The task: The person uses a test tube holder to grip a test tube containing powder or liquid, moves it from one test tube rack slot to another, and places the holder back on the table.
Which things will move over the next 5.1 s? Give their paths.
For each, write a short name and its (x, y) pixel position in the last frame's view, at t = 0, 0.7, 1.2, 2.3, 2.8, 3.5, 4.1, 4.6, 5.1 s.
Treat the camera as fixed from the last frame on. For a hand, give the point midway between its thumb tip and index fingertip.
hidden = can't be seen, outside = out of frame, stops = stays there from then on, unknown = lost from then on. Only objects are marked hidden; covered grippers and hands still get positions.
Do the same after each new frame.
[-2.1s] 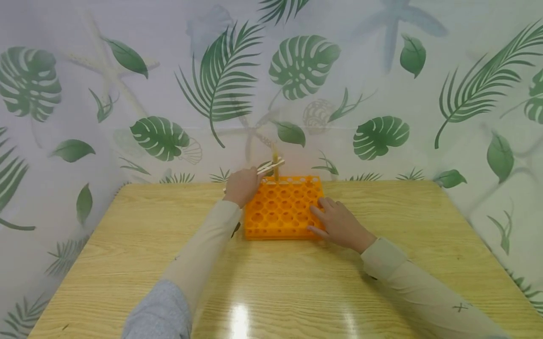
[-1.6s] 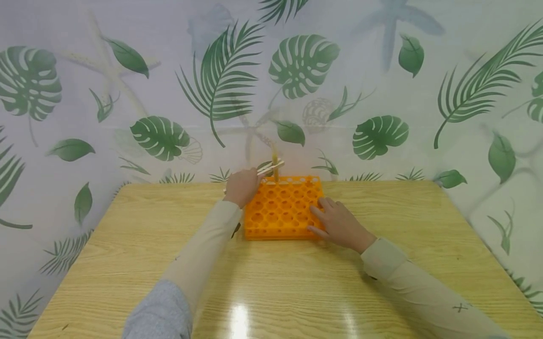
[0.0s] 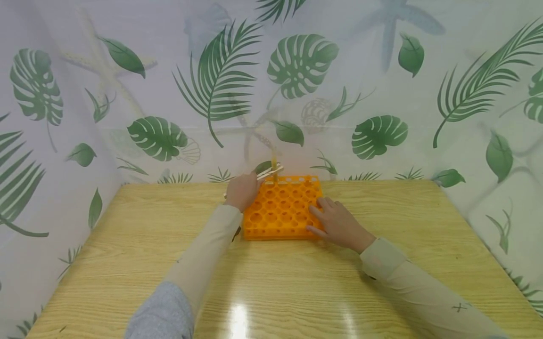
wooden test tube holder: (263, 174) (263, 174) (264, 174) (264, 175) (264, 173) (265, 169) (265, 165) (264, 162) (264, 159)
left hand: (268, 182) (267, 182) (268, 182) (268, 183) (269, 182) (268, 179) (269, 174) (268, 171) (268, 169)

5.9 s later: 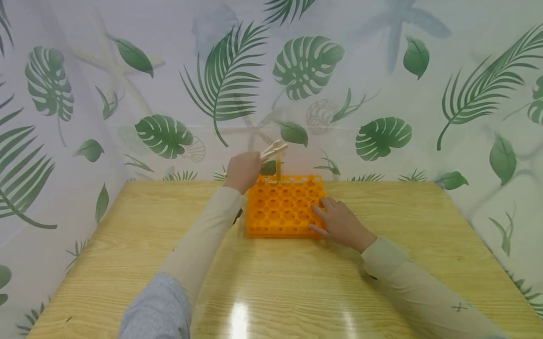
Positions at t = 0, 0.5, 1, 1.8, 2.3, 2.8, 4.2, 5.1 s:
wooden test tube holder: (266, 153) (267, 149) (269, 148) (273, 161) (271, 171) (266, 178) (226, 206) (199, 223)
left hand: (270, 164) (271, 159) (271, 158) (274, 170) (272, 177) (268, 184) (237, 207) (213, 223)

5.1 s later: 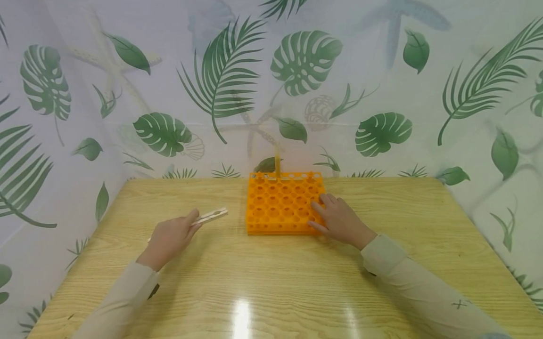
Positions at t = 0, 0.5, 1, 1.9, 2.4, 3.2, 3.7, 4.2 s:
wooden test tube holder: (199, 220) (197, 229) (199, 232) (198, 237) stops
left hand: (212, 221) (212, 227) (215, 230) (213, 234) stops

